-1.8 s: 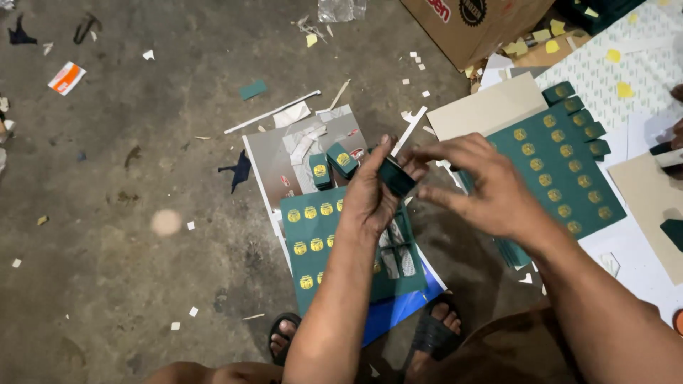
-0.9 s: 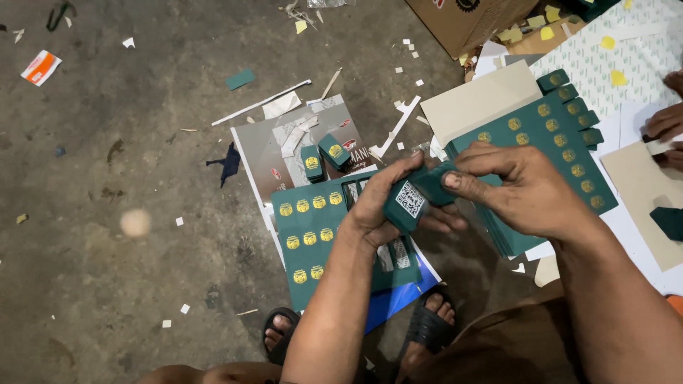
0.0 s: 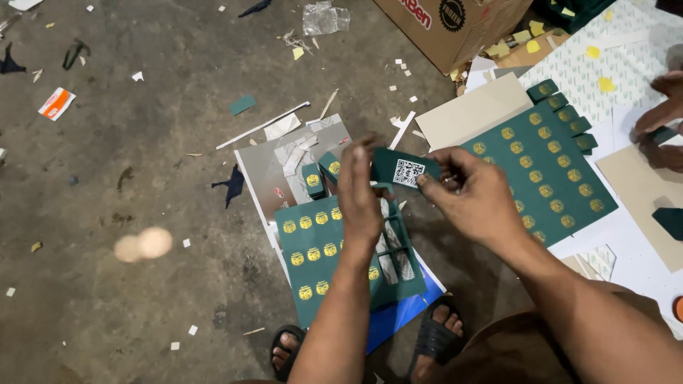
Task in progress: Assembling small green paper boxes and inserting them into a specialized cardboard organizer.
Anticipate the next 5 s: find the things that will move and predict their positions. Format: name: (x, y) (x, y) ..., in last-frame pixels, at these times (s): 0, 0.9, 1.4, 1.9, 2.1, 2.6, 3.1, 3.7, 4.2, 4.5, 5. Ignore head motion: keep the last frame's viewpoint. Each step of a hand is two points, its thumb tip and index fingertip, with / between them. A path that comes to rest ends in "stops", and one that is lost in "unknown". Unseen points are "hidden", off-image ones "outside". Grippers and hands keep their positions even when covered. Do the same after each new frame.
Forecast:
stack of green cards with gold logo and QR code: (403, 171) (401, 183) (409, 194) (408, 198) (405, 198) (403, 200) (397, 200) (397, 191) (384, 190) (375, 178) (291, 155)
left hand: (360, 152)/(376, 133) (373, 157)/(385, 173) (384, 163)/(406, 173) (383, 168)/(408, 172) (382, 169)/(409, 173) (385, 168)/(409, 172) (382, 170)/(408, 169) (385, 160)/(395, 161) (404, 175)/(394, 165) (386, 177)/(382, 184) (295, 154)/(293, 163)
right hand: (423, 180)/(422, 167) (422, 195)/(420, 178) (450, 185)/(444, 176) (454, 184)/(445, 176) (453, 184)/(443, 178) (455, 183)/(442, 178) (455, 182)/(440, 176) (433, 177)/(422, 176) (406, 208)/(417, 195) (392, 203)/(404, 183) (426, 172)/(437, 152)

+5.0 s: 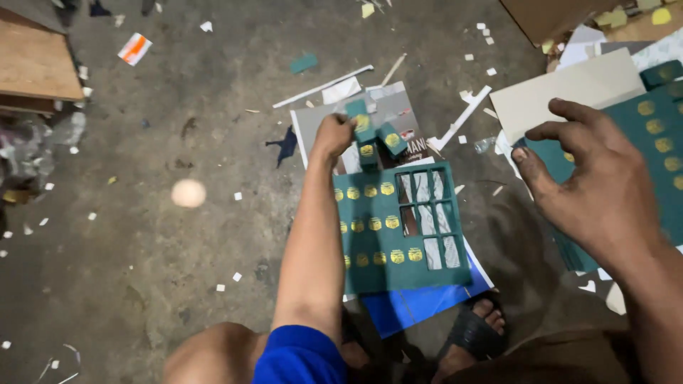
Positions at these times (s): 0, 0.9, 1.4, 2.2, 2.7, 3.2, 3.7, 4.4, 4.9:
stack of green cards with gold logo and QR code: (361, 121) (363, 147) (362, 144) hidden hidden (355, 151) (362, 143) stops
stack of green die-cut sheets with rectangular holes: (386, 229) (386, 229) (386, 229) (386, 229) (386, 229) (386, 229) (386, 229) (372, 215) (378, 228)
left hand: (358, 119)/(354, 128) (358, 145)/(351, 140) (379, 155)/(357, 160) unknown
right hand: (522, 160)/(540, 137) (505, 153)/(517, 137) (510, 162)/(520, 141) (509, 175)/(519, 160) (491, 179)/(498, 159) (519, 160)/(531, 143) (508, 128)/(516, 113) (435, 224)/(454, 220) (443, 239)/(447, 236)

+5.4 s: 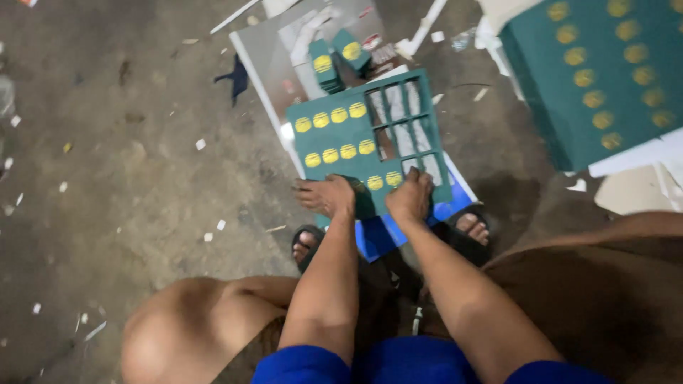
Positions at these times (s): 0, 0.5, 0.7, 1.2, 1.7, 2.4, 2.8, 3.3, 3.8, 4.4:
left hand: (333, 176)/(297, 179) (331, 181)/(313, 192) (332, 181)/(312, 195) (381, 169)/(342, 147) (384, 164)/(344, 141) (381, 165)/(343, 142) (379, 165)/(342, 144) (381, 166)/(345, 145) (382, 167)/(346, 146) (384, 172)/(348, 149)
right hand: (399, 187)/(412, 169) (396, 185)/(407, 170) (397, 185)/(407, 169) (387, 180)/(410, 172) (388, 175)/(416, 164) (400, 164)/(408, 171) (402, 163)/(402, 170) (409, 159)/(404, 170) stops

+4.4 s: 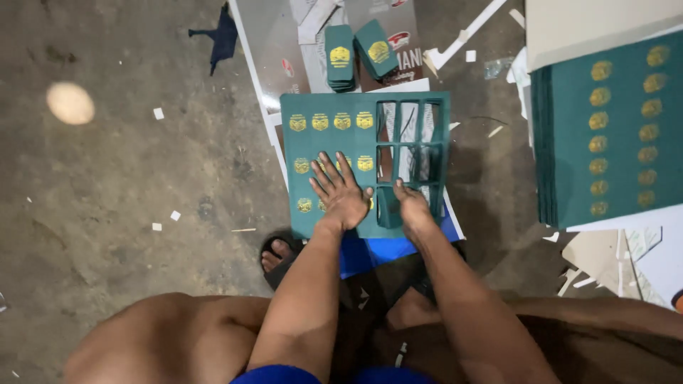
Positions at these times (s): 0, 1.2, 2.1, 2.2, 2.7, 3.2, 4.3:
stack of green cards with gold logo and QR code: (388, 206) (383, 200) (386, 171) (396, 147) outside (599, 227) (681, 353)
stack of green die-cut sheets with rectangular holes: (366, 164) (369, 197) stops
left hand: (370, 188)/(335, 155) (384, 186)/(372, 192) (375, 124)/(380, 125) (383, 117)/(389, 117) (630, 222)/outside (596, 123)/(587, 103) (629, 168)/(680, 236)
right hand: (396, 180)/(387, 187) (388, 172)/(386, 181) (388, 171)/(398, 158) (408, 144)/(429, 123) (621, 142)/outside (569, 218)/(596, 165) outside/(673, 254)

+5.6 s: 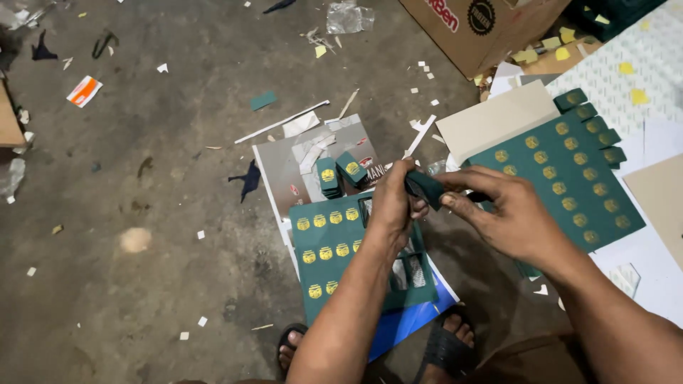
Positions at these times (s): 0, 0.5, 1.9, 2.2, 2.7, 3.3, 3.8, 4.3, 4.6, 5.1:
stack of green cards with gold logo and QR code: (425, 188) (438, 183) (430, 206) (428, 208) (443, 199) (438, 204) (454, 175) (453, 160) (358, 99) (278, 158)
left hand: (405, 160)/(417, 171) (405, 158)/(419, 184) (416, 172)/(441, 188) (420, 172)/(445, 189) (421, 164)/(424, 173) (433, 178)/(421, 176) (448, 177)/(445, 187) (448, 163)/(436, 169) (354, 104)/(348, 107) (275, 164)/(261, 158)
right hand: (443, 204)/(438, 178) (466, 185)/(461, 177) (488, 190)/(467, 186) (492, 190)/(471, 188) (482, 182)/(460, 177) (444, 215)/(449, 206) (456, 199)/(472, 181) (447, 200)/(462, 172) (446, 191)/(460, 168) (449, 171)/(459, 152)

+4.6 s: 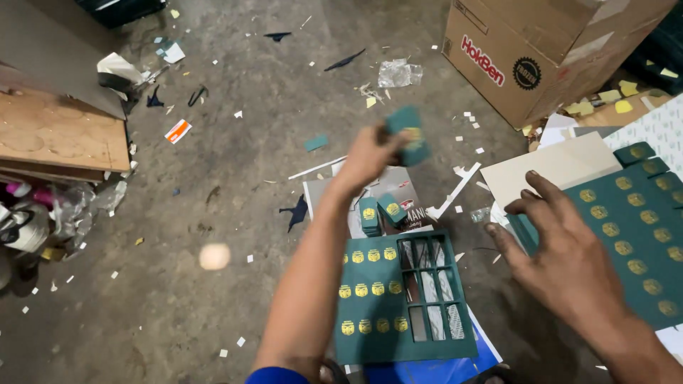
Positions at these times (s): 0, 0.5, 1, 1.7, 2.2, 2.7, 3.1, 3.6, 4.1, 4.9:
stack of green cards with gold logo and QR code: (408, 135) (333, 181) (353, 201) (350, 200) (358, 208) stops
left hand: (408, 136)/(403, 138) (331, 184)/(319, 177) (352, 206)/(346, 192) (343, 205)/(335, 191) (324, 239)/(321, 242) (323, 247)/(325, 257) (329, 245)/(329, 255) (329, 248)/(324, 255) (353, 251)/(316, 244) (374, 270)/(329, 246)
right hand: (494, 232)/(513, 209) (500, 210)/(514, 192) (496, 209)/(505, 191) (491, 213)/(502, 194) (490, 224)/(488, 214) (451, 270)/(455, 269) (452, 274)/(452, 270) (454, 273)/(454, 266) (406, 258)/(404, 241) (380, 262)/(396, 247)

